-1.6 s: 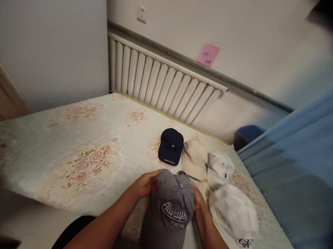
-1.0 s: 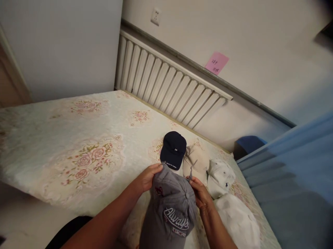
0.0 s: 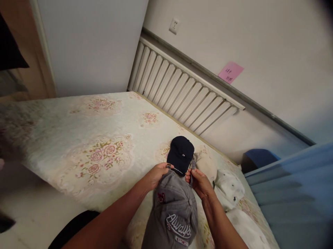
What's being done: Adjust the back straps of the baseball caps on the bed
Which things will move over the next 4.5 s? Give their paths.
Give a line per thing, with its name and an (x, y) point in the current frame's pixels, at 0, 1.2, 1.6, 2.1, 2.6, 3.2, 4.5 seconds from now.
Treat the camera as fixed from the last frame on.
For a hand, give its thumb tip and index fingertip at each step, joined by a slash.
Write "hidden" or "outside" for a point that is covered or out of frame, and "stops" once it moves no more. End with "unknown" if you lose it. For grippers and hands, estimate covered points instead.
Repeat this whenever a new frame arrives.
left hand: (171, 172)/(173, 167) (173, 172)/(170, 173) (176, 176)/(173, 171) (175, 177)/(172, 173) (173, 176)/(175, 172) (163, 160)/(163, 166) (163, 156)/(160, 168)
right hand: (191, 170)/(190, 170) (173, 168)/(175, 169) (173, 169)/(176, 171) (173, 170)/(176, 172) (175, 169)/(178, 172) (175, 171)/(178, 172) (175, 172)/(178, 173)

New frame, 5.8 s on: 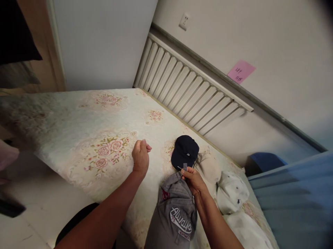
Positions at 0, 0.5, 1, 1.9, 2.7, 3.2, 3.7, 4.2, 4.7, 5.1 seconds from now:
left hand: (144, 141)/(149, 148) (166, 155)/(166, 155) (179, 176)/(178, 174) (179, 176)/(178, 170) (181, 178)/(180, 173) (180, 177)/(178, 171) (177, 173)/(176, 174) (176, 173)/(176, 175) (175, 174)/(173, 174) (172, 171)/(170, 171)
right hand: (181, 171)/(184, 173) (181, 171)/(183, 172) (180, 171)/(183, 172) (185, 172)/(184, 173) (180, 171)/(181, 171) (181, 171)/(182, 172) (177, 179)/(177, 172) (179, 178)/(178, 174) (181, 179)/(179, 177) (188, 181)/(187, 184)

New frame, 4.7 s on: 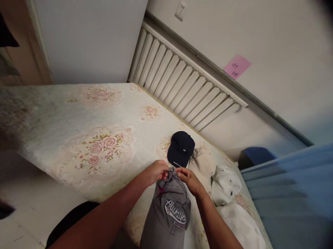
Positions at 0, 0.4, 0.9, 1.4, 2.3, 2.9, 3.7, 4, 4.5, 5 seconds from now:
right hand: (177, 175)/(175, 173) (184, 176)/(183, 179) (189, 172)/(188, 168) (193, 176)/(191, 170) (197, 172)/(194, 167) (193, 171)/(190, 170) (173, 175)/(174, 170) (174, 176)/(174, 171) stops

